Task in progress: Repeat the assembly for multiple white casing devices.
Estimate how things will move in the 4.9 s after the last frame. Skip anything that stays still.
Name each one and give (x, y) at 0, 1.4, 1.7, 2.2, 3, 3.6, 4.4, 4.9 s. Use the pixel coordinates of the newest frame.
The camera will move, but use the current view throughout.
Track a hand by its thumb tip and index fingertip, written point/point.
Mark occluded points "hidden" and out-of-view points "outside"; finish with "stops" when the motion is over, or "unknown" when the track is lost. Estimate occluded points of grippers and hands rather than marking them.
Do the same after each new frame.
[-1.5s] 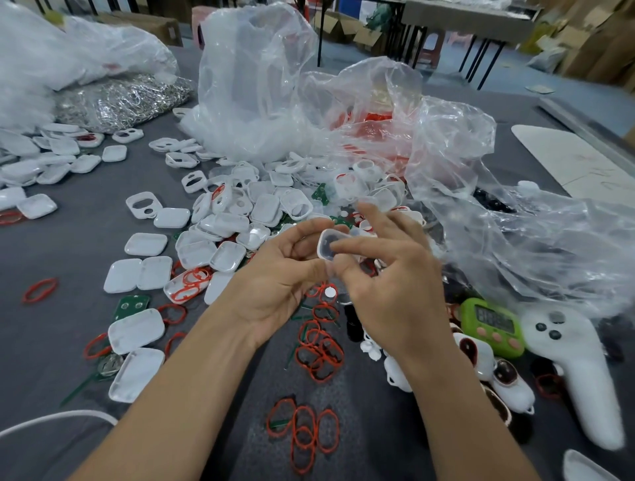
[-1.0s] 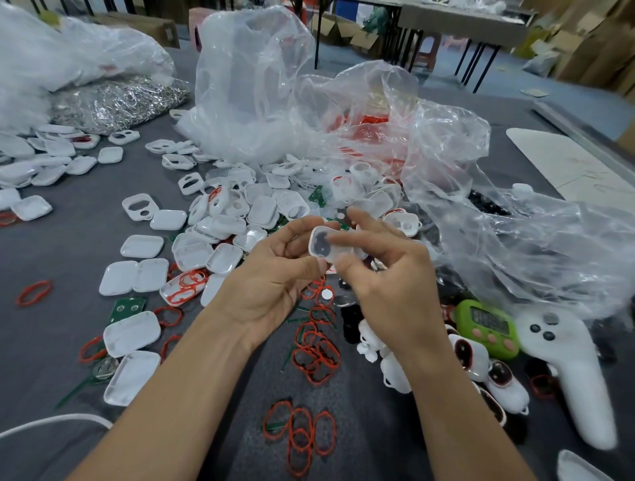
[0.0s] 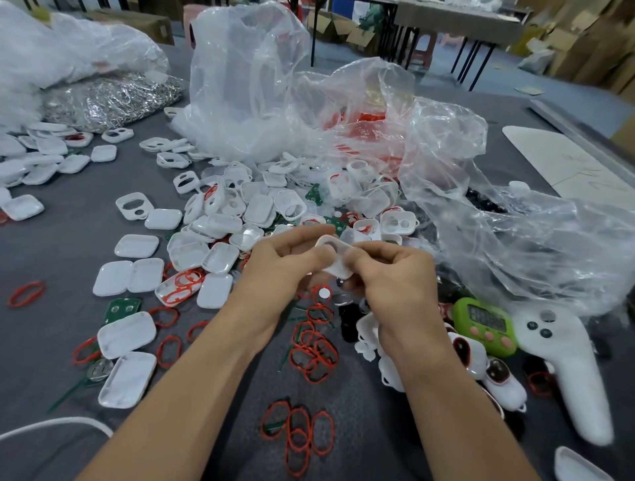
white front casing with dark window: (335, 257) (277, 214) (282, 219) (287, 219) (296, 230) (301, 238) (310, 247) (322, 259)
green circuit board: (335, 225) (331, 237) (336, 276) (336, 282) hidden hidden (337, 249) (336, 261)
silver coin battery: (341, 299) (341, 299) hidden hidden hidden hidden (336, 250) (338, 267)
left hand: (334, 257)/(334, 233) (268, 218)/(290, 198) (273, 222)/(295, 202) (277, 224)/(297, 202) (288, 234)/(310, 212) (293, 241)/(313, 219) (301, 246)/(322, 229) (316, 255)/(339, 241)
right hand: (344, 253)/(340, 256) (342, 241)/(333, 223) (350, 271)/(344, 274) (348, 277)/(327, 277) (348, 292)/(337, 295) (351, 296)/(340, 304) (343, 246)/(343, 225) (345, 253)/(342, 250)

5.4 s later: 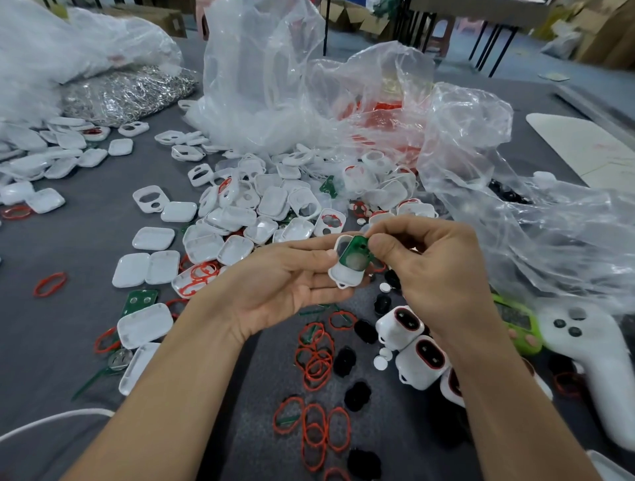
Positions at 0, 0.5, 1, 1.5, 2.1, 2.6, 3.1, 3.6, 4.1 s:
green circuit board: (356, 254) (355, 261) (351, 259) (347, 254) (341, 252) (343, 255) (348, 256) (345, 257) (344, 262)
silver coin battery: (355, 261) (355, 269) (353, 266) (349, 261) (342, 259) hidden hidden hidden (344, 269)
left hand: (342, 256)/(365, 242) (344, 258)/(368, 243) (340, 259)/(365, 244) (340, 263)/(364, 242) (344, 261)/(360, 239) (348, 262)/(365, 244) (356, 272)/(369, 250) (354, 276)/(368, 253) (339, 260)/(363, 252)
right hand: (368, 237)/(365, 234) (365, 242)/(360, 244) (359, 239)/(357, 233) (358, 235)/(360, 226) (357, 244)/(349, 232) (354, 251)/(349, 237) (359, 250)/(351, 248) (356, 248)/(356, 247) (355, 244)/(351, 246)

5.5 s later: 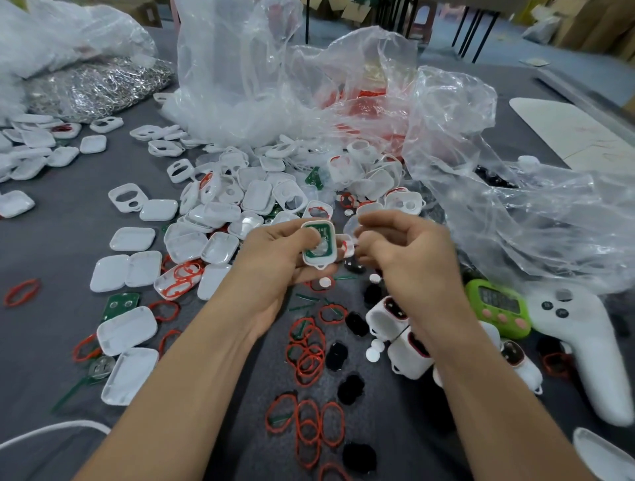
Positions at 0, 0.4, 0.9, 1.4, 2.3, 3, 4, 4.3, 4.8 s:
white front casing with dark window: (319, 244) (313, 237) (302, 236) (302, 240) (311, 244) (314, 241) (324, 237) (326, 229) (326, 225)
green circuit board: (319, 240) (313, 235) (302, 233) (302, 237) (311, 241) (313, 236) hidden hidden hidden
white back cover: hidden hidden (362, 230) (351, 220) (343, 228) (331, 223) (327, 222) (329, 219) (329, 217)
left hand: (316, 240)/(331, 231) (312, 227)/(332, 224) (307, 233)/(322, 226) (308, 236)/(321, 223) (316, 239)/(327, 226) (302, 219)/(325, 219) (317, 223)/(329, 206) (322, 225)/(333, 206) (324, 228)/(339, 200)
right hand: (358, 237)/(352, 223) (367, 317)/(357, 308) (356, 243)/(337, 232) (356, 234)/(358, 211) (347, 236)/(330, 211) (335, 226)/(337, 213) (327, 216)/(331, 208) (326, 216)/(326, 217) (328, 215)/(327, 210)

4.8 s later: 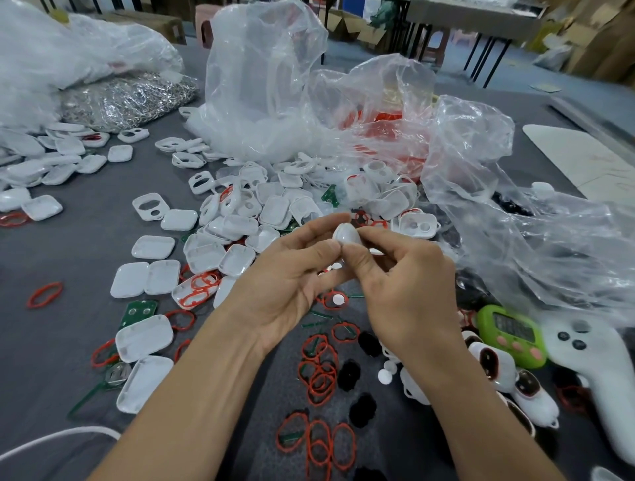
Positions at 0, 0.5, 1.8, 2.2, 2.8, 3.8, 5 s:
white front casing with dark window: (344, 244) (342, 245) (355, 260) (353, 260) (345, 260) (356, 247) (348, 256)
white back cover: (347, 236) (343, 239) (355, 257) (353, 257) (345, 258) (356, 243) (348, 252)
left hand: (343, 246)/(358, 220) (342, 253)/(353, 224) (341, 251)/(349, 227) (351, 246)/(348, 229) (343, 237)/(342, 223) (352, 247)/(351, 233) (350, 245)/(359, 225)
right hand: (346, 235)/(345, 229) (343, 239)/(342, 229) (355, 248)/(345, 239) (351, 247)/(347, 233) (345, 251)/(335, 239) (351, 256)/(344, 239) (354, 246)/(356, 235)

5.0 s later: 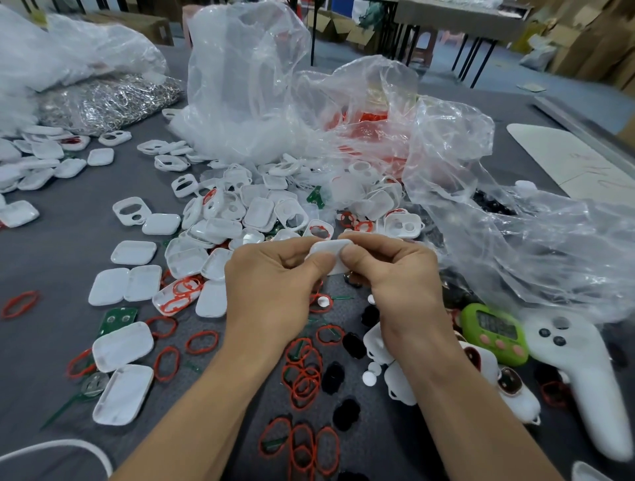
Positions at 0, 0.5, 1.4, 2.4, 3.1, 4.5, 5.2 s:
white front casing with dark window: (330, 258) (338, 261) (330, 265) (417, 237) (418, 326) hidden hidden
white front casing with open cutouts: hidden hidden hidden hidden hidden (315, 260) (278, 243)
left hand: (333, 247)/(340, 227) (328, 256)/(333, 233) (338, 247)/(328, 253) (323, 269)/(317, 226) (340, 284)/(349, 257) (325, 254)/(318, 243) (277, 231)/(275, 220)
right hand: (337, 248)/(337, 237) (344, 264)/(335, 243) (333, 278)/(319, 248) (416, 254)/(406, 216) (419, 322)/(400, 312) (403, 268)/(400, 276) (353, 275)/(340, 269)

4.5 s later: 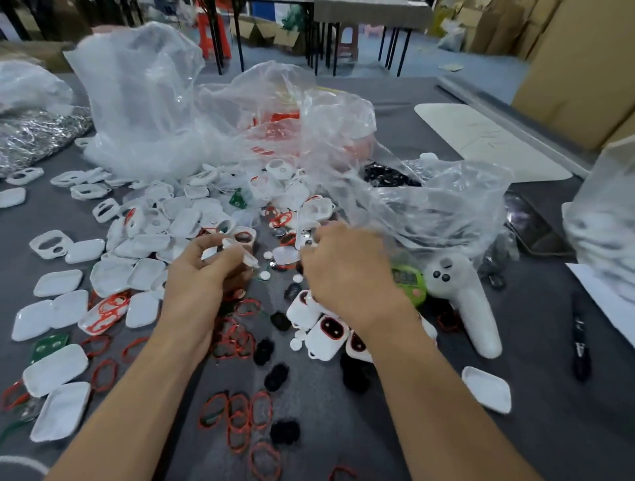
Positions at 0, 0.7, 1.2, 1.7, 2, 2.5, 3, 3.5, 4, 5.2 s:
white front casing with open cutouts: (234, 254) (195, 245) (209, 249) (235, 248) (236, 250) (239, 252) (239, 269) (247, 294) (254, 274) (241, 267)
red oval ring: hidden hidden (267, 236) (239, 244) (241, 246) (242, 248) (240, 258) (250, 282) (255, 262) (237, 253)
left hand: (241, 247)/(234, 239) (192, 234)/(187, 225) (214, 248)/(201, 229) (243, 259)/(232, 234) (247, 257)/(235, 235) (251, 262)/(238, 236) (238, 262)/(240, 245) (243, 284)/(263, 265) (261, 281)/(263, 251) (234, 262)/(242, 242)
right hand: (311, 245)/(314, 253) (274, 261)/(263, 258) (275, 234)/(268, 238) (253, 236)/(245, 238) (256, 237)/(250, 245) (258, 239)/(247, 245) (249, 261)/(240, 257) (255, 309)/(258, 273) (256, 276)/(245, 240) (247, 251)/(241, 240)

